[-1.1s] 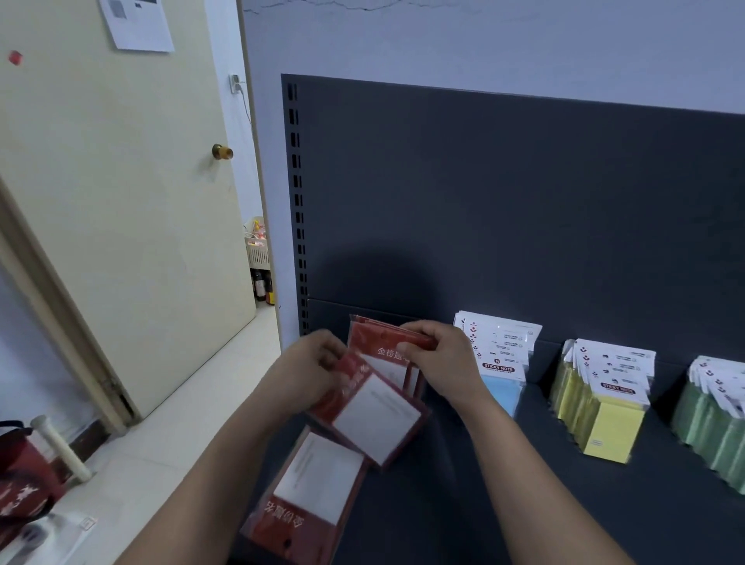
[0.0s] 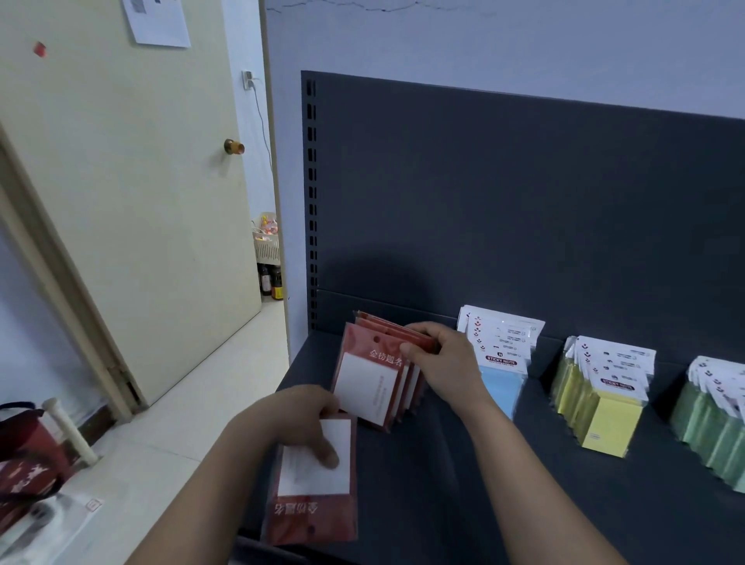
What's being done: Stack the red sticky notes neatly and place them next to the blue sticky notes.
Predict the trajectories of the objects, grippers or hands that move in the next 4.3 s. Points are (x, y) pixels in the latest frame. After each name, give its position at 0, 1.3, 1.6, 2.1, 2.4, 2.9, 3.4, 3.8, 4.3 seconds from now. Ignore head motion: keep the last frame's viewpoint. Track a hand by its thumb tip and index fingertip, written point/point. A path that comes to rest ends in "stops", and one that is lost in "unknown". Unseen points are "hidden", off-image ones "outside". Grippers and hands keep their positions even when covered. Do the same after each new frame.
bunch of red sticky note packs: (398, 361) (395, 365) (391, 355) (382, 345) (386, 337) (381, 330) (381, 314) (379, 318) (377, 322)
red sticky note pack: (314, 480) (360, 374) (375, 388) (378, 373) (383, 362) (378, 356) (376, 334) (373, 341) (373, 343)
left hand: (337, 461)/(336, 431) (357, 351)/(344, 340) (375, 383)/(335, 320) (386, 384)/(350, 307) (396, 378)/(367, 314) (376, 382)/(372, 338) (369, 353)/(363, 327) (366, 358)/(357, 327) (351, 374)/(339, 341)
right hand: (402, 345)/(399, 330) (402, 339)/(398, 333) (377, 377)/(405, 324) (385, 365)/(396, 323) (381, 370)/(418, 310) (381, 382)/(392, 334) (381, 357)/(388, 334) (376, 355)/(387, 339) (384, 387)/(404, 359)

